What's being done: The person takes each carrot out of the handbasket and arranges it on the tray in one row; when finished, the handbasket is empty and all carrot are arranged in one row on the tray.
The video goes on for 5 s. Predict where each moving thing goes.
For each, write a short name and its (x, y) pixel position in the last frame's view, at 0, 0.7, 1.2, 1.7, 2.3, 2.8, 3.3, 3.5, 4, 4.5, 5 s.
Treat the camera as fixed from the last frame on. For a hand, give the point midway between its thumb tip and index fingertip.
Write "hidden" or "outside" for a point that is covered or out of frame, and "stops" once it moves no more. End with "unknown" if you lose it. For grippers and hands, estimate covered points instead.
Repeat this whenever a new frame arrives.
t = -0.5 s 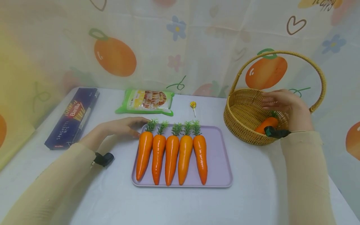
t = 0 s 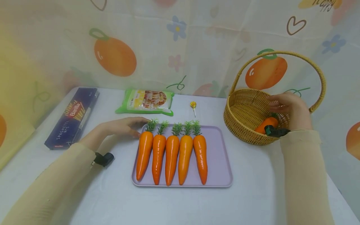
orange carrot with green leaves: (266, 126) (266, 126) (266, 126) (259, 124) (256, 123) (253, 120) (251, 120) (251, 120) (251, 119) (258, 105) (258, 97)
right hand: (262, 98) (255, 101) (263, 108) (257, 111) (249, 117) (248, 113) (246, 113) (246, 113) (246, 112) (253, 97) (252, 90)

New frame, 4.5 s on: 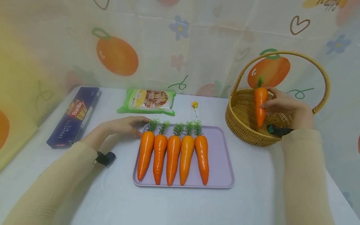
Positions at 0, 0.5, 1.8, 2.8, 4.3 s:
orange carrot with green leaves: (260, 105) (260, 97) (220, 129) (215, 146) (217, 155)
right hand: (256, 97) (255, 90) (214, 120) (210, 135) (210, 139)

